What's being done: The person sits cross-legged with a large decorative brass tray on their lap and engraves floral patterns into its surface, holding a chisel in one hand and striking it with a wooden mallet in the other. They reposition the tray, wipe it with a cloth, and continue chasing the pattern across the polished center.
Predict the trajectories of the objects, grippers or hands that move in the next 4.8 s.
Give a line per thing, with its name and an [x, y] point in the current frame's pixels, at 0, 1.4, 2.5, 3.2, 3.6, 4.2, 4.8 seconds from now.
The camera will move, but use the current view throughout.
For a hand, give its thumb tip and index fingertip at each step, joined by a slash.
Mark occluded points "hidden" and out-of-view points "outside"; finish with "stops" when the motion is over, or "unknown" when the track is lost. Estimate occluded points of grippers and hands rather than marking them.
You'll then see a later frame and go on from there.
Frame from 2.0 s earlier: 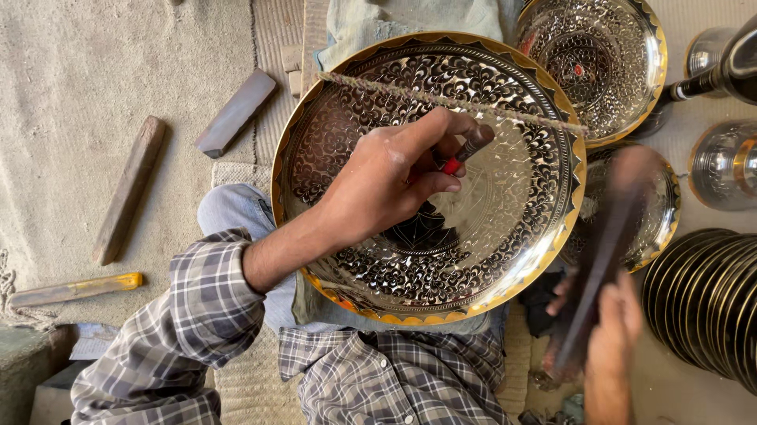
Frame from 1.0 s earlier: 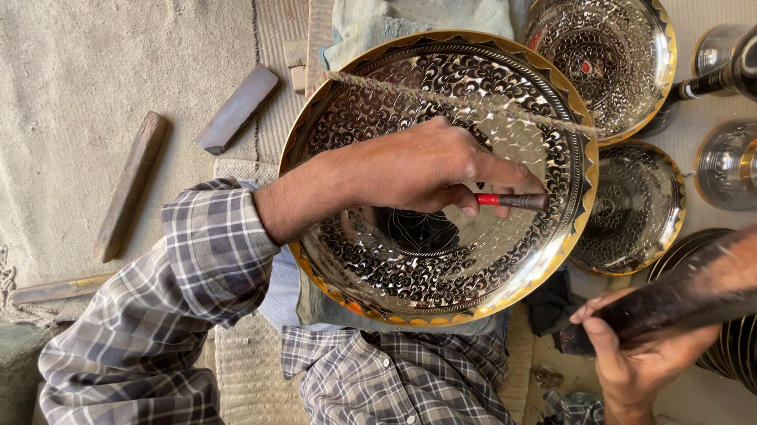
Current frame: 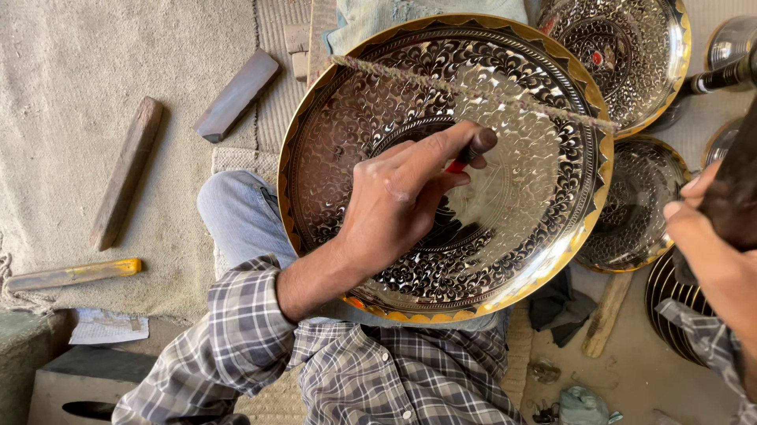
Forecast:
metal chisel with red band: [462, 159] [427, 163] [504, 202] [509, 205] [507, 195] [482, 161] [466, 158]
dark wooden mallet stick: [733, 195] hidden [595, 246] [688, 312] [651, 241] [716, 245] [618, 155]
left hand: [451, 173]/[475, 128] [443, 172]/[422, 138] [483, 212]/[541, 193] [488, 221]/[559, 205] [485, 207]/[552, 186] [466, 178]/[507, 126] [454, 169]/[479, 129]

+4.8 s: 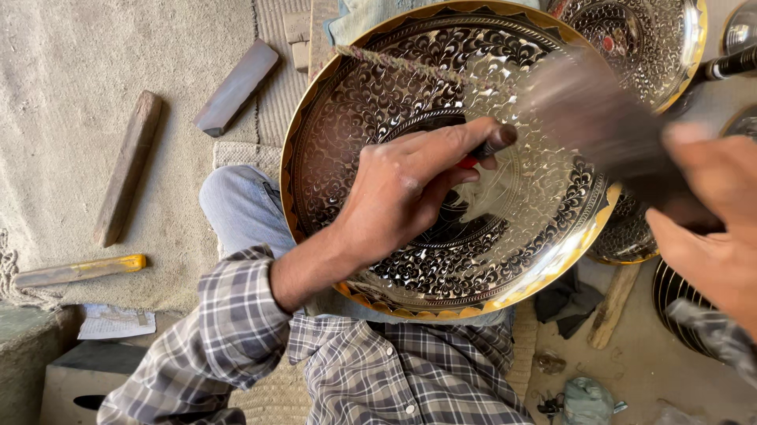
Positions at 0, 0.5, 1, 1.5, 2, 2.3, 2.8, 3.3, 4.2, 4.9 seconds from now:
metal chisel with red band: [475, 155] [433, 158] [421, 151] [431, 156] [467, 152] [491, 158] [513, 178] [515, 210] [472, 119] [478, 124]
dark wooden mallet stick: [633, 148] [577, 115] [577, 81] [662, 48] [688, 64] [636, 156] [685, 204] [603, 252] [652, 293] [732, 169]
left hand: [462, 165]/[489, 124] [442, 167]/[432, 131] [442, 161]/[413, 130] [448, 163]/[427, 135] [468, 164]/[477, 126] [474, 169]/[509, 129] [495, 198]/[550, 160] [494, 222]/[568, 209] [482, 143]/[488, 83] [476, 146]/[488, 88]
right hand: [647, 206]/[670, 163] [632, 147]/[636, 93] [636, 134]/[636, 74] [629, 139]/[622, 78] [665, 161]/[658, 102] [684, 206]/[687, 136] [623, 263]/[694, 204] [579, 283]/[668, 266] [553, 265]/[640, 255] [644, 218]/[674, 218]

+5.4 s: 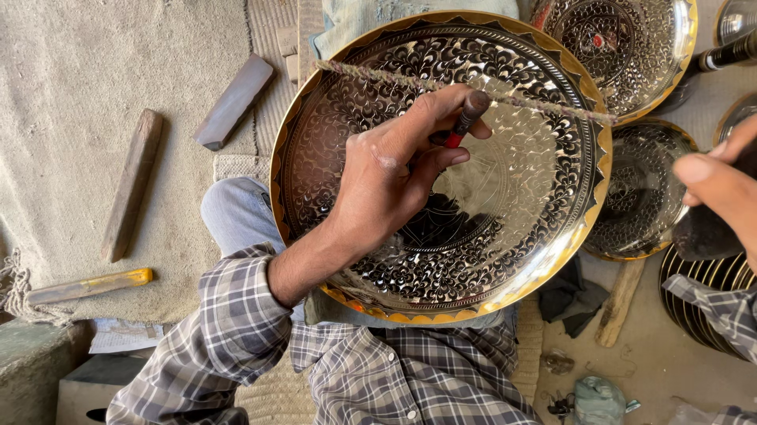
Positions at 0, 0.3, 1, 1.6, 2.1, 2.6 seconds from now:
metal chisel with red band: [459, 131] [460, 131] [456, 129] [454, 133] [456, 138] [456, 150]
dark wooden mallet stick: [724, 213] [734, 110] [628, 77] [624, 76] [656, 65] [707, 73]
left hand: [457, 151]/[468, 99] [457, 151]/[473, 91] [454, 151]/[467, 85] [460, 155]/[468, 91] [453, 159]/[465, 98] [446, 167]/[467, 112]
right hand: [687, 171]/[709, 181] [664, 160]/[683, 156] [648, 156]/[653, 35] [653, 152]/[653, 36] [640, 151]/[631, 32] [653, 149]/[666, 120]

